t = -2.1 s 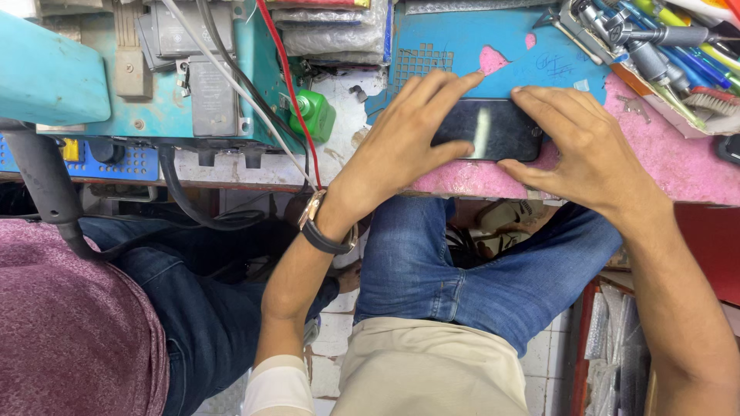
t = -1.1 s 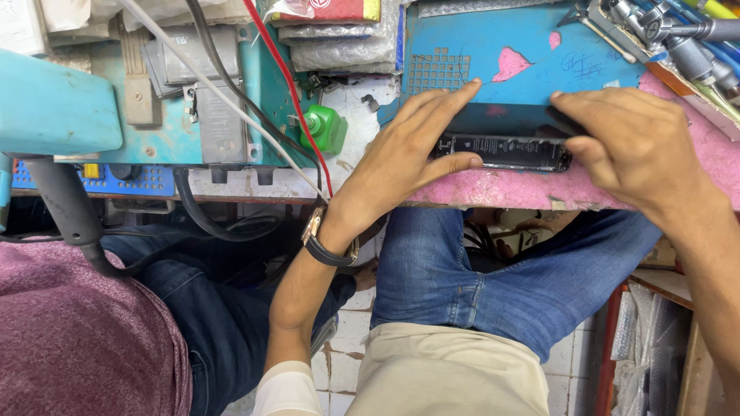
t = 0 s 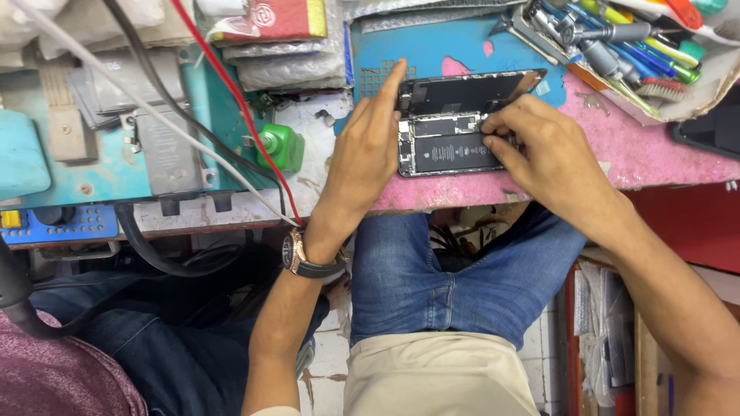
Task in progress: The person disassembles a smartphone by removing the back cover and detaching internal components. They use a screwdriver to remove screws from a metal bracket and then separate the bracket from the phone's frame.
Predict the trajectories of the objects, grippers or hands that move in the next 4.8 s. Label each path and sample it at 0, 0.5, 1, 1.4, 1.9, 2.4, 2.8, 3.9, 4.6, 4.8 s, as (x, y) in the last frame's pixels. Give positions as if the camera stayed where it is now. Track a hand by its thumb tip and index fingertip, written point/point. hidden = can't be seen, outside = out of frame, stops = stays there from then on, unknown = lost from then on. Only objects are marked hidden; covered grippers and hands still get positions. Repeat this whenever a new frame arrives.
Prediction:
black phone screen with metal backplate: (468, 92) (455, 97) (443, 95) (440, 97) (440, 97) (439, 98) (448, 102) (458, 102) stops
left hand: (395, 114)/(399, 61) (377, 126)/(384, 64) (375, 128)/(376, 67) (374, 126)/(374, 67) (376, 126)/(372, 70) (378, 127)/(375, 77) (380, 129)/(382, 84) (383, 123)/(389, 87) stops
right hand: (488, 143)/(490, 127) (478, 148)/(474, 132) (469, 148)/(470, 133) (461, 145)/(459, 133) (460, 146)/(460, 132) (476, 141)/(470, 124) (476, 148)/(470, 128) (517, 137)/(483, 134) (519, 130)/(481, 128) (538, 130)/(537, 110)

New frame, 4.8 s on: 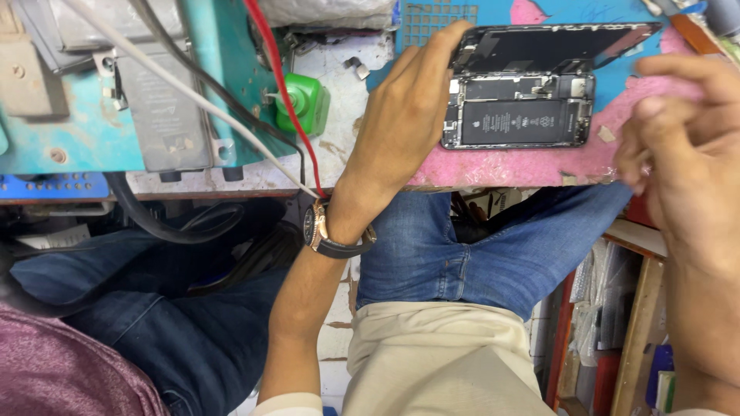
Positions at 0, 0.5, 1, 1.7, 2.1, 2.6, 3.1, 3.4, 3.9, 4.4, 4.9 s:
black phone screen with metal backplate: (550, 49) (554, 47) (698, 50) (583, 110) (392, 140) (362, 133) (357, 119) (356, 115) (354, 114) stops
left hand: (445, 71)/(457, 27) (449, 73)/(463, 21) (501, 166)/(507, 29) (519, 211)/(486, 104) (398, 213)/(346, 156) (356, 200)/(327, 193) (352, 199)/(328, 196) (350, 194)/(322, 189) (348, 194)/(316, 181) (343, 195)/(312, 183) (343, 194)/(308, 185)
right hand: (650, 102)/(646, 74) (628, 38)/(632, 27) outside/(728, 78) (626, 164)/(630, 151) (430, 204)/(429, 175) (399, 205)/(402, 160) (392, 199)/(398, 157) (391, 196)/(395, 153) stops

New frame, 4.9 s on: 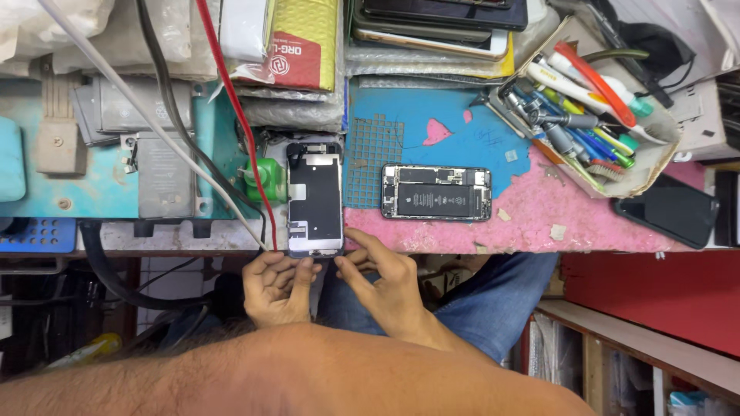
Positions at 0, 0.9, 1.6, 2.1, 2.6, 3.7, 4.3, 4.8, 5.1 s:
red-backed phone screen: hidden hidden (485, 46) (461, 158) (466, 157) (452, 151) stops
left hand: (308, 262)/(279, 253) (315, 255)/(303, 242) (368, 232)/(357, 201) (416, 163)/(422, 140) (420, 161)/(420, 140) (414, 154)/(407, 134) stops
right hand: (341, 262)/(346, 229) (510, 51)/(522, 14) (537, 93)/(537, 81) (498, 178)/(508, 173) (506, 171)/(516, 160) (468, 207)/(473, 187) stops

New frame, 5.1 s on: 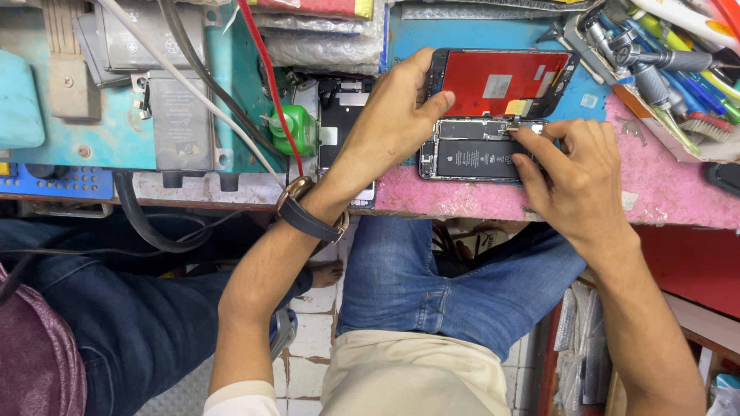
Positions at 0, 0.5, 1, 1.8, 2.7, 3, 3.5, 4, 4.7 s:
right hand: (518, 158)/(522, 137) (519, 159)/(524, 138) (518, 157)/(523, 137) (517, 159)/(522, 134) (513, 159)/(516, 136) (512, 163)/(519, 139) (516, 163)/(531, 139) (589, 141)/(533, 139) (587, 130)/(526, 134)

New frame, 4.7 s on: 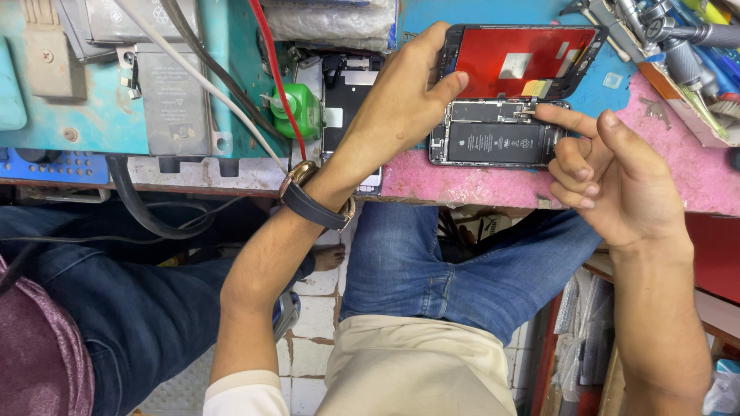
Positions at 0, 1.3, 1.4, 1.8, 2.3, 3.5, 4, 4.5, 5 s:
black phone screen with metal backplate: (345, 107) (345, 107) (345, 107) (345, 107) (345, 107) (393, 146) (410, 131) (447, 125) (446, 130)
phone body with battery: (498, 133) (517, 118) (539, 113) (491, 43) (502, 42) (492, 30) stops
red-backed phone screen: (521, 62) (516, 55) (496, 66) (508, 149) (567, 157) (547, 146) (539, 139) stops
left hand: (462, 78)/(459, 48) (440, 81)/(448, 32) (426, 96)/(436, 47) (462, 126)/(480, 108) (474, 67)/(490, 47) (412, 227)/(436, 187) (447, 202)/(477, 169) (434, 200)/(459, 192) (422, 210)/(438, 197)
right hand: (612, 110)/(543, 115) (541, 150)/(602, 103) (538, 117)/(598, 79) (595, 114)/(591, 94) (600, 169)/(590, 147) (555, 186)/(578, 136) (552, 168)/(570, 142) (565, 161)/(572, 141) (700, 79)/(711, 46)

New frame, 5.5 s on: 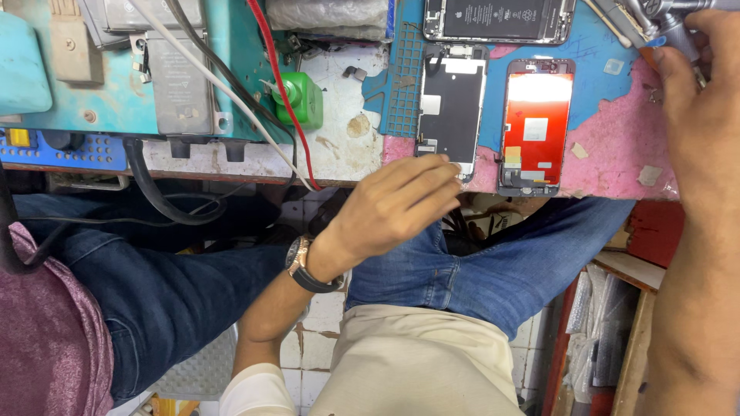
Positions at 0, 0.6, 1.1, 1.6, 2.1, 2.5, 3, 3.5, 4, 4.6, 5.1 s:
red-backed phone screen: (536, 127) (544, 113) (536, 113) stops
gray precision screwdriver: (678, 37) (684, 32) (683, 28) (557, 162) (502, 182) (498, 181) (466, 187) (467, 194) (469, 201) (474, 198) (505, 185)
left hand: (453, 204)/(457, 181) (506, 183)/(521, 158) (437, 186)/(441, 164) (427, 188)/(427, 165) (430, 189)/(430, 172) (429, 190)/(431, 170) (427, 192)/(430, 170) (428, 194)/(431, 174) (427, 194)/(429, 173) (429, 197)/(430, 177) (462, 196)/(454, 178)
right hand: (671, 79)/(688, 51) (687, 62)/(697, 40) (704, 46)/(708, 20) (543, 167)/(631, 142) (500, 189)/(566, 180) (496, 185)/(562, 178) (459, 185)/(497, 190) (460, 189)/(499, 193) (471, 199)/(499, 199) (491, 212)/(522, 194) (498, 189)/(572, 174)

